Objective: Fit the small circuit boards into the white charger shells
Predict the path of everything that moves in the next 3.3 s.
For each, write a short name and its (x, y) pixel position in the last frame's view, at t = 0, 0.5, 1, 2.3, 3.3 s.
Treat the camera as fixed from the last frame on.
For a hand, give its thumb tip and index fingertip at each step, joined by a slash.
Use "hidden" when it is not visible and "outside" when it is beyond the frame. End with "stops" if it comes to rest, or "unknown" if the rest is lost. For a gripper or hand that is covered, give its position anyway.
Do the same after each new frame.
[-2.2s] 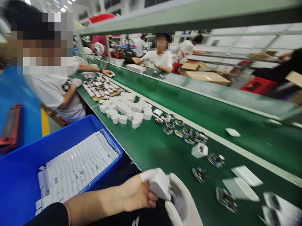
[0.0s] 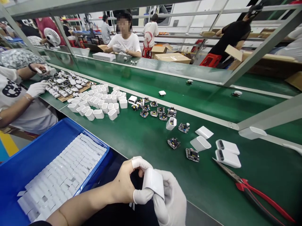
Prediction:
white charger shell with fitted board: (153, 183) (163, 197) (163, 193) (183, 102) (180, 98)
left hand: (151, 191)/(150, 175) (148, 206)/(142, 194) (152, 212)/(155, 192) (135, 135)/(138, 135) (136, 137)/(138, 139)
right hand: (151, 186)/(151, 175) (155, 198)/(164, 179) (158, 200)/(163, 174) (182, 104)/(185, 102) (180, 100)/(183, 101)

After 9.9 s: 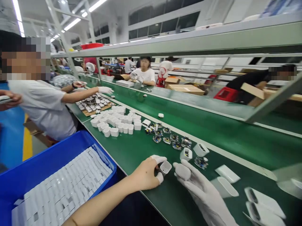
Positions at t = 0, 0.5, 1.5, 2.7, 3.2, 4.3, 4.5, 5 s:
white charger shell: (165, 168) (171, 171) (179, 184) (180, 189) (180, 189) (180, 189) (180, 189) (180, 192)
circuit board with white cap: (183, 171) (186, 173) (161, 147) stops
circuit board with white cap: hidden hidden (241, 180) (218, 170) (213, 182) (237, 180) (230, 177) (209, 171)
left hand: (160, 175)/(167, 159) (168, 178)/(169, 165) (171, 191)/(179, 174) (170, 173)/(175, 168) (221, 144)/(223, 136) unknown
right hand: (183, 176)/(182, 158) (192, 171)/(183, 161) (229, 171)/(222, 163) (228, 165)/(208, 164) (225, 177)/(211, 176) (246, 175)/(247, 179) (238, 172)/(232, 170) (221, 172)/(208, 165)

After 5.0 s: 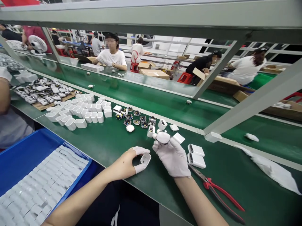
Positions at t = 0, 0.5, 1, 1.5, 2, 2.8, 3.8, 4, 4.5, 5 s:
white charger shell: (145, 160) (142, 154) (142, 155) (143, 157) (143, 157) (143, 157) (143, 155) (142, 151) stops
circuit board with white cap: (163, 138) (152, 149) (146, 150) (131, 120) (148, 119) hidden (135, 124) stops
circuit board with white cap: (174, 127) (174, 127) (174, 127) (174, 127) (174, 127) (170, 127) (156, 147) (151, 148) (145, 149) (142, 149)
left hand: (144, 165)/(150, 151) (151, 154)/(149, 136) (151, 151)/(152, 144) (134, 119)/(135, 119) (152, 118)/(154, 116) (167, 128)/(171, 120) (142, 163)/(145, 144) (141, 158)/(143, 145) (142, 158)/(143, 145) (141, 158)/(142, 142)
right hand: (169, 136)/(162, 133) (157, 146)/(147, 140) (153, 147)/(142, 145) (156, 137)/(151, 135) (153, 139)/(148, 138) (172, 136)/(156, 138) (159, 136)/(150, 137) (145, 150)/(144, 139) (142, 153)/(142, 140) (143, 154)/(140, 140)

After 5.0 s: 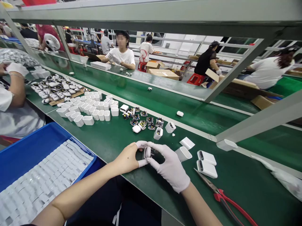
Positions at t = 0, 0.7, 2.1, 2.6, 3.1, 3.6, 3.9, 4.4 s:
white charger shell: (146, 154) (144, 153) (145, 154) (146, 154) (145, 155) (145, 153) (147, 157) (149, 160)
left hand: (148, 161)/(149, 144) (145, 159)/(146, 141) (147, 162)/(145, 139) (148, 163)/(146, 140) (147, 162)/(147, 141) (145, 161)/(146, 143) (146, 163)/(148, 146) (148, 167)/(149, 149)
right hand: (149, 157)/(147, 142) (147, 156)/(147, 143) (148, 157)/(147, 144) (148, 156)/(147, 144) (149, 157)/(145, 145) (145, 155)/(145, 142) (144, 155)/(145, 146) (146, 151)/(144, 151)

